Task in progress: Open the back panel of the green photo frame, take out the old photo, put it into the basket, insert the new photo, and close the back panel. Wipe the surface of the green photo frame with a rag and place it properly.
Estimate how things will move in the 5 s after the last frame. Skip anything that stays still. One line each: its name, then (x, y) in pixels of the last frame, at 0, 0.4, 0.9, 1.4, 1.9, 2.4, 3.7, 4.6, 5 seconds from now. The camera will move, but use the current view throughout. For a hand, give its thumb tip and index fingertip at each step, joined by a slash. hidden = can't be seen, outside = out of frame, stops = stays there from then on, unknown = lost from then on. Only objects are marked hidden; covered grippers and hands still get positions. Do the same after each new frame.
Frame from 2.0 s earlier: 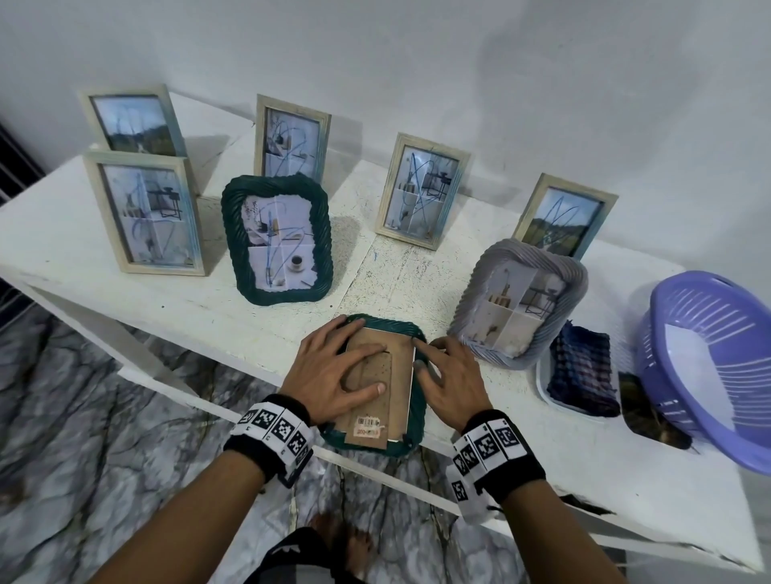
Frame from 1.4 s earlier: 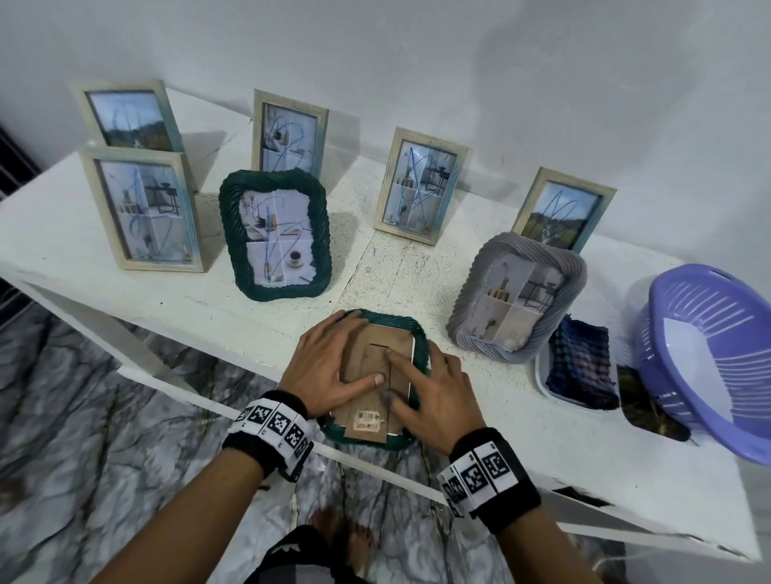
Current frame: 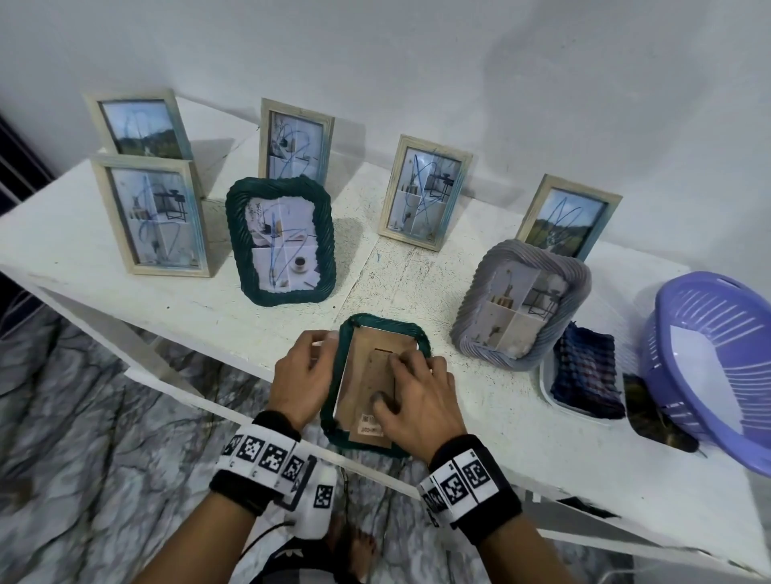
green woven photo frame: (376, 384) (419, 364) (396, 368) (391, 372) (391, 372) (391, 372) (384, 369) stops
blue checkered rag: (588, 371) (588, 371) (588, 371) (588, 371) (580, 352) (613, 365) (367, 361) (373, 375) (373, 394)
left hand: (333, 332)/(336, 337) (359, 313)/(391, 312) (353, 368)/(364, 350) (353, 362)/(365, 332) (354, 361)/(366, 332) (369, 377)/(366, 326) (349, 424)/(360, 318) stops
right hand: (374, 394)/(390, 361) (406, 345)/(420, 320) (438, 369)/(435, 359) (461, 365)/(464, 385) (552, 357)/(584, 359) (604, 356)/(624, 360) (386, 386)/(370, 367) (395, 403)/(386, 387) (391, 403)/(377, 391)

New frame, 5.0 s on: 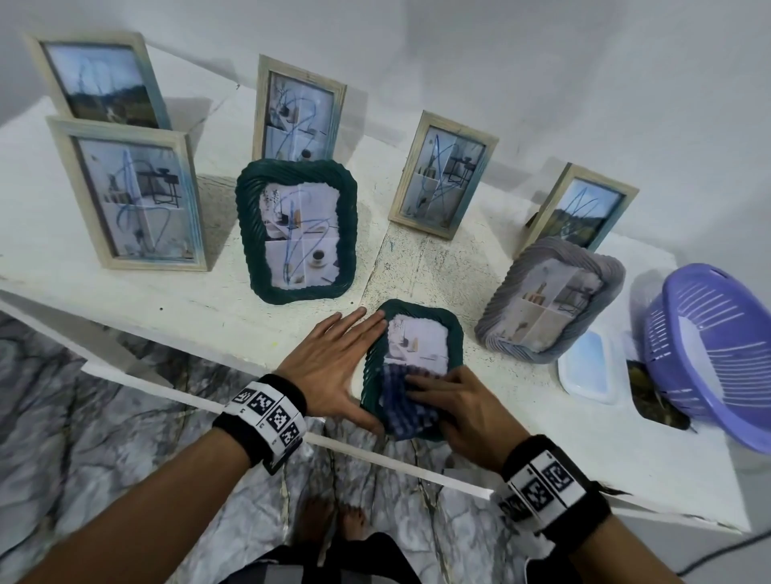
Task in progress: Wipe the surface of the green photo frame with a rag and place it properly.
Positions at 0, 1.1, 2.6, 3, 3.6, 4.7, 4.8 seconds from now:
green woven photo frame: (412, 367) (412, 368) (414, 370) (417, 371) (424, 373) (459, 357) (453, 356)
blue checkered rag: (407, 399) (416, 396) (434, 415) (598, 408) (600, 348) (601, 361) (601, 361)
left hand: (385, 427)/(384, 316) (385, 430)/(386, 317) (385, 430)/(387, 316) (387, 428)/(384, 317) (406, 396)/(384, 319) (492, 341)/(459, 326) (485, 333)/(445, 316)
right hand: (430, 409)/(409, 394) (446, 412)/(420, 397) (471, 422)/(433, 405) (607, 423)/(607, 403) (572, 372)/(585, 359) (491, 364)/(485, 343) (491, 369)/(483, 344)

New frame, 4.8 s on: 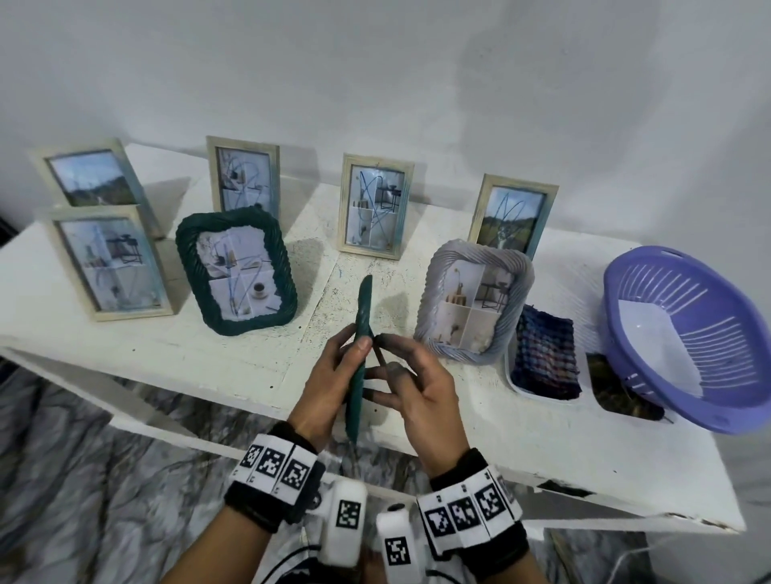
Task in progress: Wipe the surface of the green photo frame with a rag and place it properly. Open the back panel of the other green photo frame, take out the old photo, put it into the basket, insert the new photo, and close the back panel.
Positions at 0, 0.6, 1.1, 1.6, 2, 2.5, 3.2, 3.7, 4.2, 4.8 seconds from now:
green woven photo frame: (359, 358) (340, 342) (338, 289) (347, 277) stops
green woven photo frame: (237, 270) (237, 270) (237, 270) (237, 270) (237, 270) (239, 268) (239, 287) (251, 314) (256, 316) (269, 346)
brown cardboard back panel: hidden hidden hidden hidden hidden hidden hidden hidden (230, 308) (247, 341)
collage photo print with white back: (239, 272) (239, 272) (239, 272) (239, 272) (239, 272) (240, 271) (239, 287) (247, 301) hidden hidden
left hand: (369, 330)/(364, 325) (359, 328)/(332, 294) (290, 287)/(293, 253) (296, 279)/(309, 250) (299, 295)/(310, 259) (213, 273)/(185, 228) (166, 259)/(150, 225) (230, 310)/(219, 266) (168, 290)/(202, 287) (220, 326)/(210, 310)
right hand: (394, 366)/(380, 342) (381, 323)/(366, 310) (385, 239)/(368, 244) (399, 228)/(382, 247) (400, 229)/(413, 217) (269, 223)/(280, 191) (254, 255)/(258, 243) (244, 285)/(247, 280) (281, 325)/(276, 311) (290, 339)/(296, 331)

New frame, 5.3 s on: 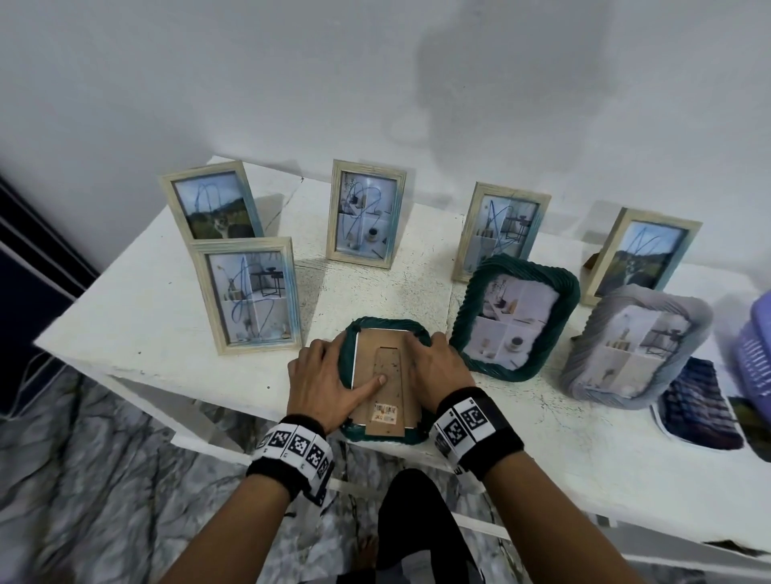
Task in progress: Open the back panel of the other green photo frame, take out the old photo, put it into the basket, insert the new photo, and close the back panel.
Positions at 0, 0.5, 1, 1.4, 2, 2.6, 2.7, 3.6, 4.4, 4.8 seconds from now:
brown cardboard back panel: (385, 379) (385, 379) (385, 379) (385, 379) (385, 379) (385, 379) (385, 379) (385, 379) (384, 376) (405, 363)
left hand: (382, 376)/(345, 331) (381, 376)/(344, 333) (381, 376)/(344, 332) (383, 359)/(365, 324) (382, 366)/(353, 338) (380, 392)/(350, 337) (381, 393)/(349, 337) (366, 386)/(350, 341) (348, 412)/(352, 361) (351, 412)/(354, 363)
right hand: (415, 356)/(409, 330) (426, 364)/(418, 338) (412, 363)/(414, 337) (394, 384)/(398, 363) (394, 389)/(398, 369) (428, 391)/(405, 376) (442, 408)/(407, 401) (426, 421)/(400, 406) (355, 420)/(400, 393) (400, 391)/(416, 402)

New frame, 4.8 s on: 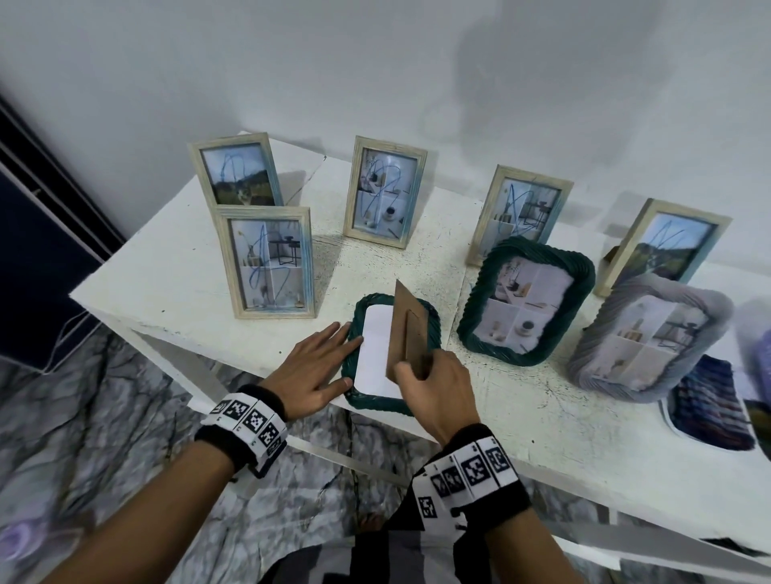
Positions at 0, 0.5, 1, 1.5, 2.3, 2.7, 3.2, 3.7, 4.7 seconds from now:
brown cardboard back panel: (410, 337) (410, 343) (551, 380) outside (710, 471) (692, 469) (650, 473) (594, 460) (593, 460)
landscape photo print: (763, 427) (763, 427) (763, 427) (763, 427) (761, 455) (769, 465) outside stops
left hand: (354, 378)/(360, 335) (370, 348)/(375, 326) (544, 390)/(545, 362) outside (684, 463)/(691, 448) (662, 460)/(666, 441) (602, 459)/(606, 437) (565, 444)/(554, 418) (362, 364)/(353, 359)
right hand: (402, 362)/(417, 374) (439, 369)/(442, 354) (572, 428)/(572, 394) outside outside outside (707, 529)/(671, 482) (630, 500)/(618, 484) (416, 383)/(415, 386)

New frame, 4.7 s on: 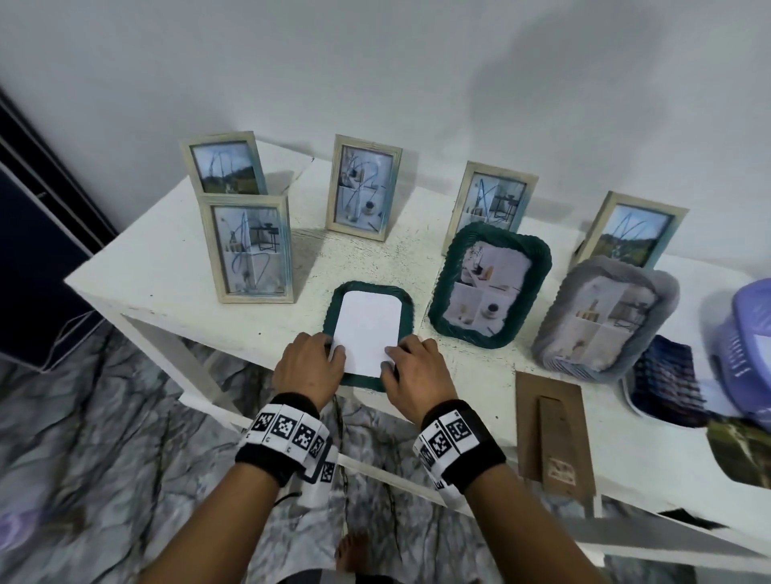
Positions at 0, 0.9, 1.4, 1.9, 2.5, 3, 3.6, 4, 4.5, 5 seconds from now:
collage photo print with white back: (366, 332) (368, 330) (370, 328) (383, 334) (407, 347) (434, 337) (444, 342) stops
left hand: (338, 344)/(331, 341) (331, 332)/(334, 325) (327, 340)/(330, 325) (327, 336)/(333, 328) (333, 330)/(332, 322) (330, 329)/(338, 319) (332, 323)/(340, 312) (328, 324)/(335, 310) (336, 330)/(342, 319) (343, 326)/(337, 327)
right hand: (387, 361)/(389, 367) (357, 366)/(389, 354) (381, 366)/(381, 359) (413, 370)/(414, 361) (436, 388)/(440, 381) (450, 387)/(452, 383) (458, 390)/(462, 397) stops

